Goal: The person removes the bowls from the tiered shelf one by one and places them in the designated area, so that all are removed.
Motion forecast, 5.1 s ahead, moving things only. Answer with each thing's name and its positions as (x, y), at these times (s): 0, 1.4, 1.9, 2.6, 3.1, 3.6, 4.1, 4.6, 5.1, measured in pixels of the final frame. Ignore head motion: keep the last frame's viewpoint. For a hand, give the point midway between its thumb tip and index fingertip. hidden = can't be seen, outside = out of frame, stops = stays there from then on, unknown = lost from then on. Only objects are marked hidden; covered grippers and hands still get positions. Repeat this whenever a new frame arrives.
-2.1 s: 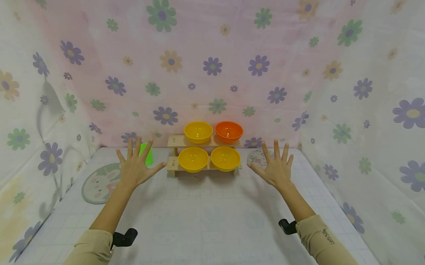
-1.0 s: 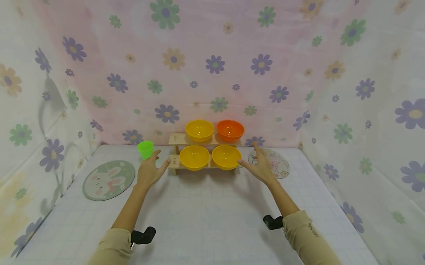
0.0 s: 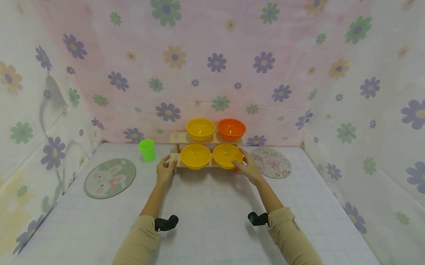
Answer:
yellow plastic bowl: (228, 156) (228, 161) (225, 170) (211, 185) (198, 188) (189, 191) stops
right hand: (240, 154) (242, 158) (238, 168) (224, 182) (210, 184) (201, 186) (200, 188) (211, 176) (214, 154)

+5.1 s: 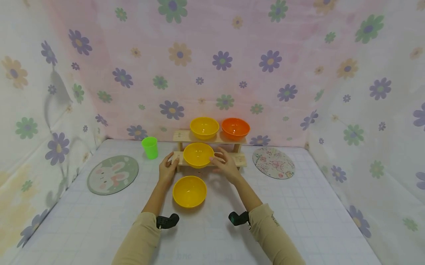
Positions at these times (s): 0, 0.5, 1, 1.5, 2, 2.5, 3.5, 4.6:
yellow plastic bowl: (199, 155) (198, 155) (198, 155) (201, 157) (209, 161) (216, 167) (222, 183) (223, 188)
right hand: (218, 153) (210, 151) (210, 152) (213, 155) (221, 159) (228, 165) (234, 181) (234, 186)

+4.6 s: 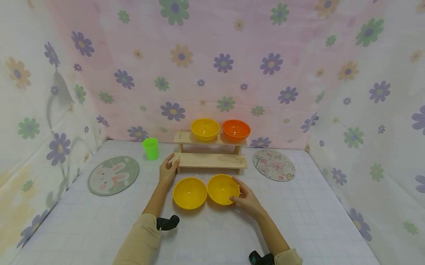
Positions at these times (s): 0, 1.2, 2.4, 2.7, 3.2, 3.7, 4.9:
orange plastic bowl: (236, 131) (236, 131) (236, 131) (235, 131) (236, 131) (236, 131) (247, 154)
right hand: (235, 188) (253, 159) (249, 128) (249, 129) (250, 130) (250, 131) (260, 153)

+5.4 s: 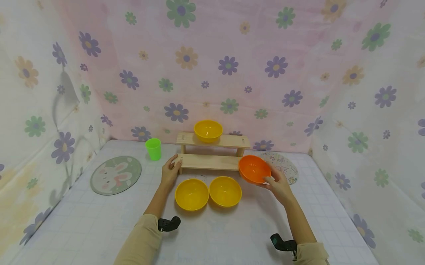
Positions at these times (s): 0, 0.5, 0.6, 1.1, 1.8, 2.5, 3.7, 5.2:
orange plastic bowl: (254, 170) (257, 182) (258, 184) (257, 190) (258, 193) stops
right hand: (269, 169) (272, 182) (272, 184) (271, 190) (271, 193) (276, 182) (232, 133) (223, 132)

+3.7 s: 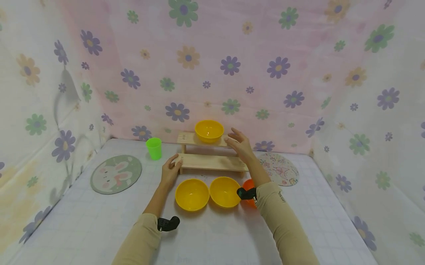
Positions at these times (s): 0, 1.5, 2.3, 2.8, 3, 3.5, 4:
yellow plastic bowl: (210, 132) (211, 135) (226, 152) (241, 167) (251, 172) (278, 182) (293, 192)
right hand: (233, 134) (224, 132) (239, 149) (253, 163) (263, 169) (292, 180) (307, 190)

